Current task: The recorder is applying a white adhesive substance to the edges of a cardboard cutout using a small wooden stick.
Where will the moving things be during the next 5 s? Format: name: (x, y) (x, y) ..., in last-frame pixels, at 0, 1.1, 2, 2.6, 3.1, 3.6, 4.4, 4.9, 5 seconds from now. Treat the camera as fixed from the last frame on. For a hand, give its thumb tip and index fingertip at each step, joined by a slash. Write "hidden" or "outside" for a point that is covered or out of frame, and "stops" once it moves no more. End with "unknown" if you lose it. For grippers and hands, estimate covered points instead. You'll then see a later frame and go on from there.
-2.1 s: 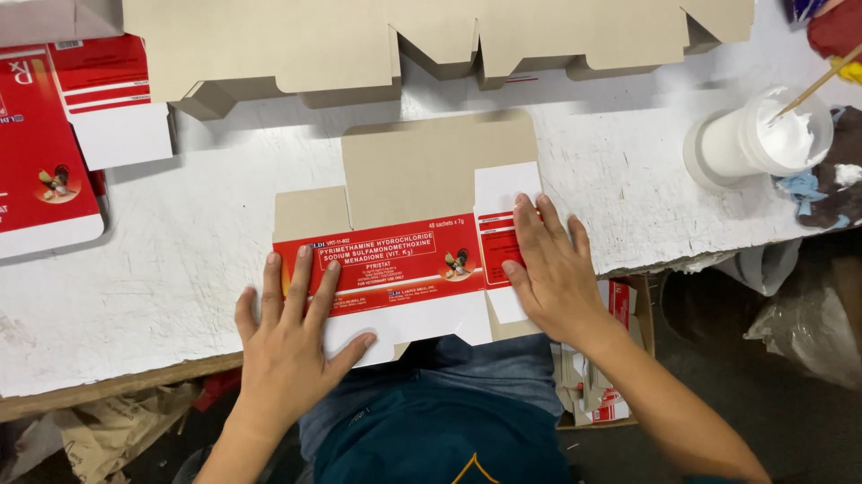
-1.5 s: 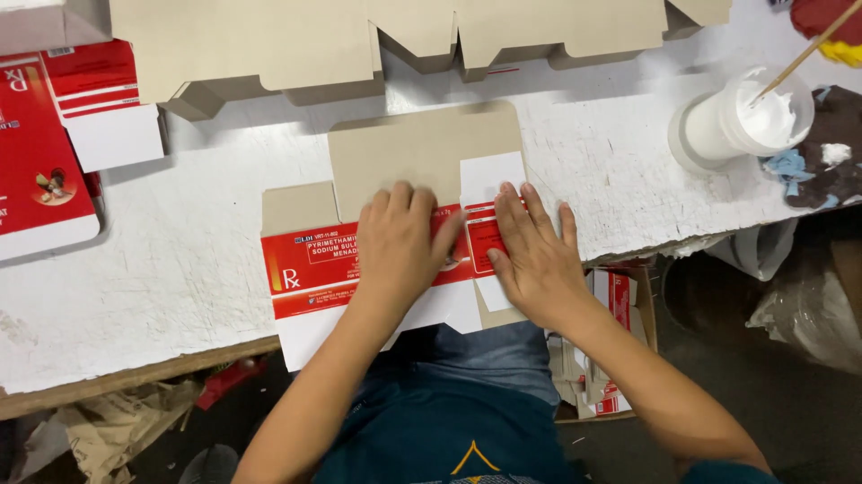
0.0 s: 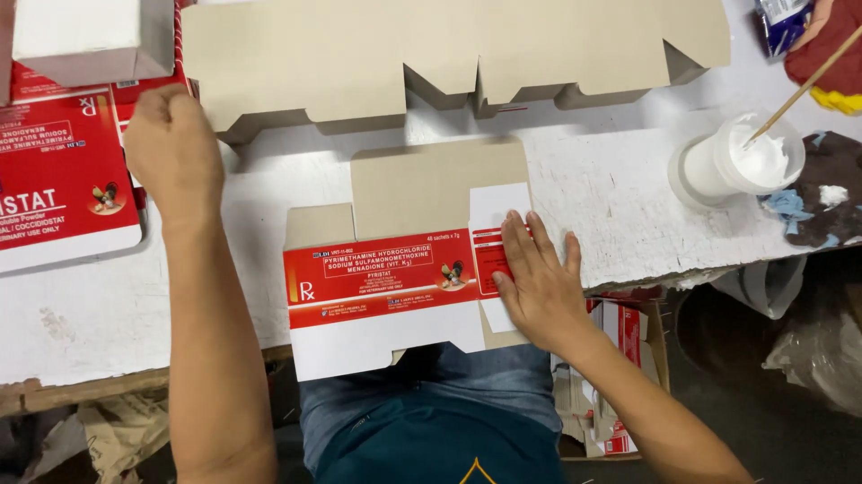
red and white carton blank: (451, 34) (476, 61) (450, 246) (451, 251) (451, 248) (453, 258) (441, 251) stops
left hand: (196, 112)/(182, 95) (374, 94)/(340, 35) (355, 312)/(331, 260) (361, 321)/(332, 264) (384, 350)/(355, 281) (388, 378)/(364, 303) stops
right hand: (499, 276)/(509, 221) (499, 281)/(539, 215) (508, 347)/(533, 251) (509, 347)/(533, 254) (693, 222)/(764, 164) (697, 190)/(744, 165) (584, 265)/(573, 242) (512, 255)/(499, 242) (512, 253)/(497, 236)

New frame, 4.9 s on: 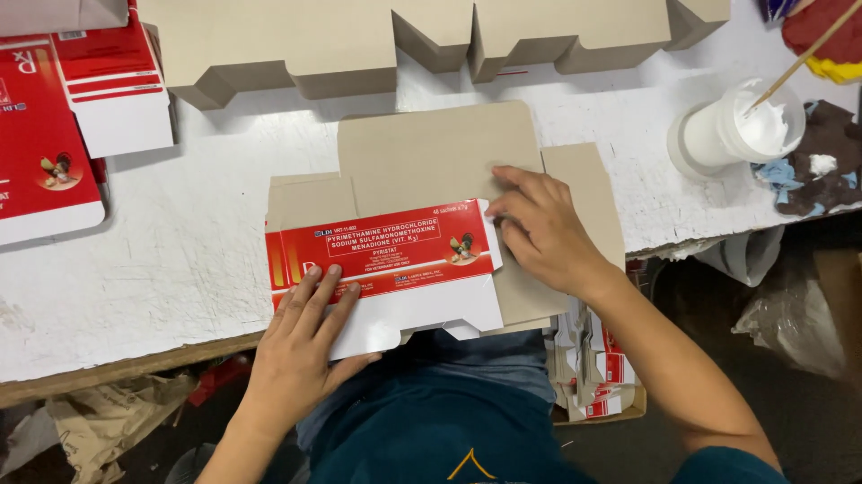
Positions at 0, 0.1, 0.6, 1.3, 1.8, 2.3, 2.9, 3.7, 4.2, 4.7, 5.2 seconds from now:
red and white carton blank: (434, 226) (433, 225) (435, 223) (434, 222) (421, 229) (430, 230) (433, 227) (428, 227) (430, 228) (431, 230) (402, 233)
left hand: (379, 358)/(352, 283) (380, 358)/(353, 284) (381, 359)/(354, 284) (377, 366)/(335, 273) (373, 360)/(358, 274) (388, 355)/(364, 282) (388, 358)/(365, 282) (385, 355)/(363, 282) (380, 351)/(362, 283) (369, 334)/(335, 271) (361, 333)/(313, 269)
right hand: (509, 225)/(495, 212) (509, 223)/(493, 206) (532, 281)/(504, 267) (547, 238)/(553, 176) (518, 250)/(534, 183) (516, 240)/(488, 212) (515, 238)/(484, 215) (530, 251)/(508, 209) (523, 265)/(491, 234) (627, 229)/(644, 174) (494, 254)/(506, 189)

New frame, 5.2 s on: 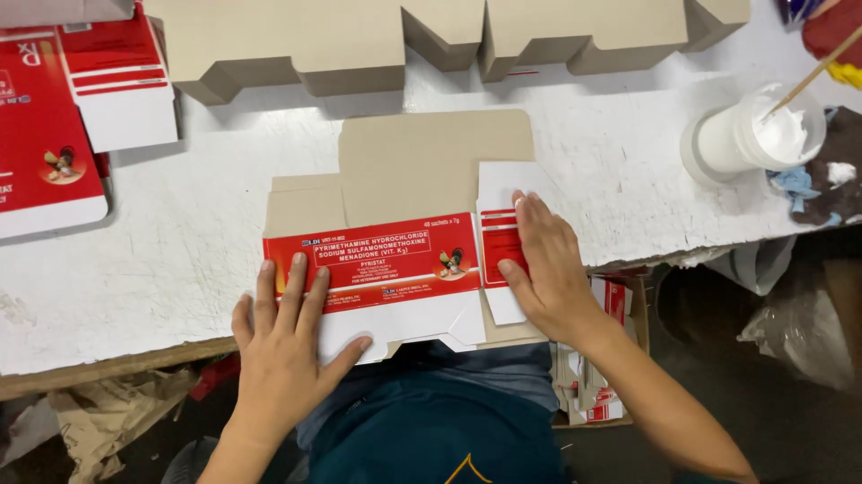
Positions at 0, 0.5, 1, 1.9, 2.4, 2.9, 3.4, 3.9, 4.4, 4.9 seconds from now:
red and white carton blank: (444, 19) (444, 19) (444, 19) outside outside outside outside (430, 215) (432, 252) (447, 234)
left hand: (365, 339)/(318, 271) (362, 341)/(321, 273) (348, 326)/(311, 263) outside outside (487, 10)/outside outside (284, 256)/(282, 226) (303, 276)/(266, 232) (348, 308)/(293, 246)
right hand: (503, 265)/(519, 200) (501, 263)/(517, 204) (498, 260)/(515, 199) (491, 265)/(510, 203) (499, 276)/(520, 204) (498, 278)/(574, 198) (495, 279)/(601, 219) (512, 291)/(572, 216) (493, 358)/(509, 258) (506, 305)/(524, 209)

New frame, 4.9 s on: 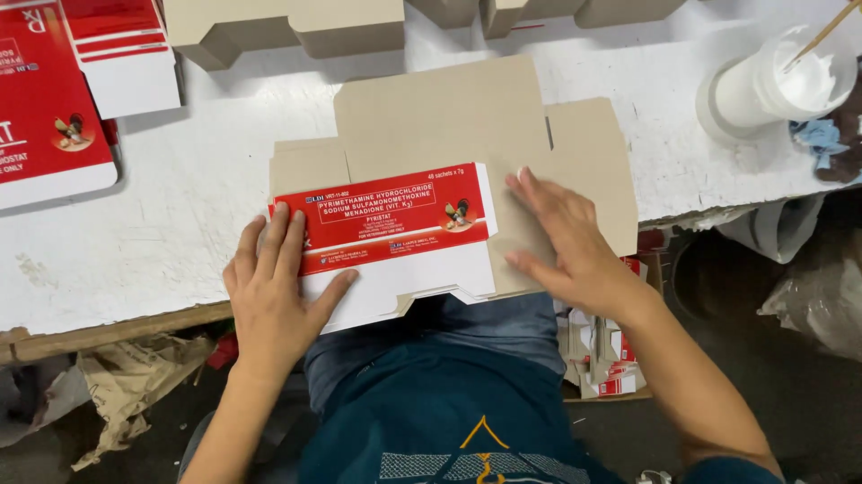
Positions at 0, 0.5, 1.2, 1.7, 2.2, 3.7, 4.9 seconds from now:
red and white carton blank: (444, 195) (442, 190) (441, 192) (447, 192) (443, 191) (415, 200) (414, 193)
left hand: (352, 275)/(294, 214) (354, 278)/(299, 220) (423, 299)/(398, 185) (425, 299)/(405, 195) (423, 297)/(407, 199) (421, 305)/(408, 202) (397, 228)/(364, 182)
right hand: (507, 266)/(522, 167) (489, 240)/(508, 150) (503, 221)/(520, 131) (548, 194)/(526, 141) (517, 191)/(485, 173) (505, 213)/(518, 148) (499, 213)/(516, 147)

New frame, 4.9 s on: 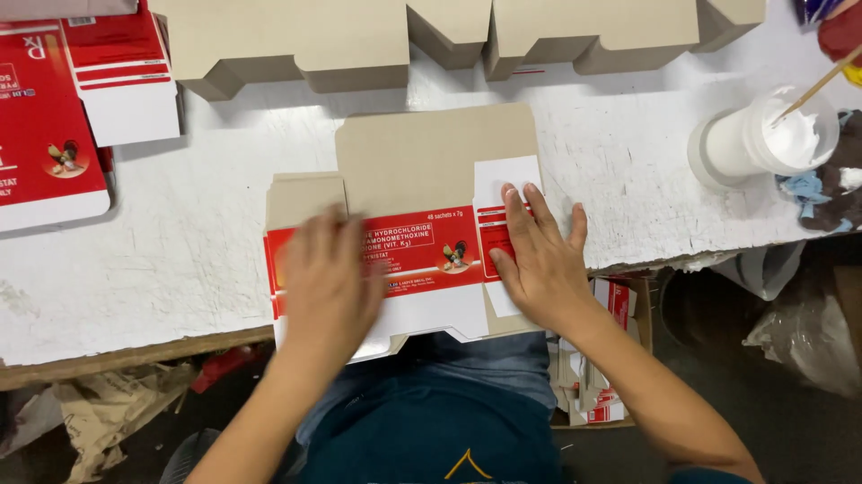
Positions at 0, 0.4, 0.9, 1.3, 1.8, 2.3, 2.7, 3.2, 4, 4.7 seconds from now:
red and white carton blank: (451, 17) (451, 17) outside outside outside (441, 191) (442, 234) (442, 224) (447, 229) (449, 228)
left hand: (392, 266)/(362, 219) (483, 250)/(454, 209) (238, 27)/(165, 25) outside outside (318, 259)/(284, 193) (327, 300)/(303, 247) (347, 310)/(308, 246) (407, 348)/(394, 222) (415, 338)/(390, 238)
right hand: (495, 253)/(514, 191) (497, 251)/(513, 189) (495, 252)/(511, 190) (498, 257)/(514, 193) (504, 264)/(545, 184) (507, 269)/(543, 197) (507, 348)/(518, 248) (506, 345)/(531, 240) (706, 171)/(753, 135) (717, 176)/(758, 145)

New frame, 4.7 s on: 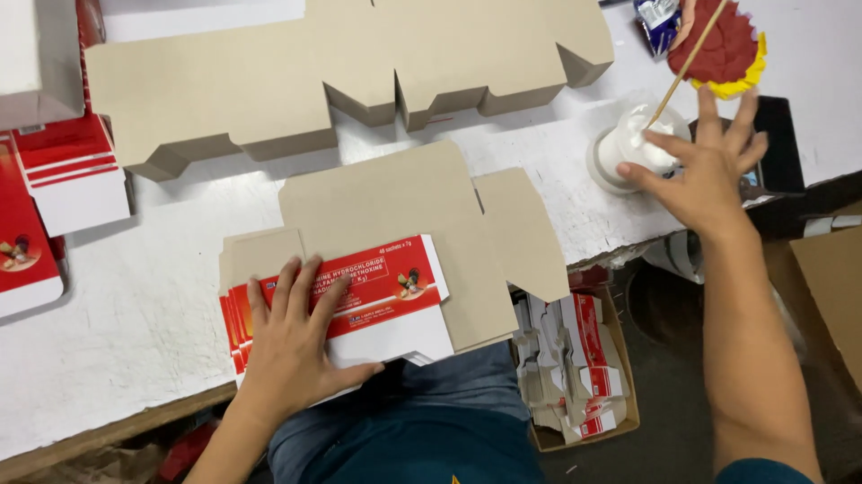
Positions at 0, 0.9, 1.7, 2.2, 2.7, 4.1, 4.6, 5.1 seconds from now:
red and white carton blank: (393, 262) (382, 264) (381, 261) (357, 268) (356, 273) (356, 281) stops
left hand: (378, 370)/(340, 280) (374, 369)/(348, 283) (375, 373)/(347, 284) (298, 356)/(251, 309) (299, 360)/(257, 313) (414, 357)/(424, 308) (73, 468)/(76, 455) (446, 318)/(430, 265)
right hand: (616, 181)/(644, 151) (447, 257)/(427, 241) (499, 285)/(486, 262) (480, 276)/(477, 220) (448, 280)/(454, 224) (441, 287)/(448, 227) (446, 287)/(452, 224) (453, 276)/(457, 213)

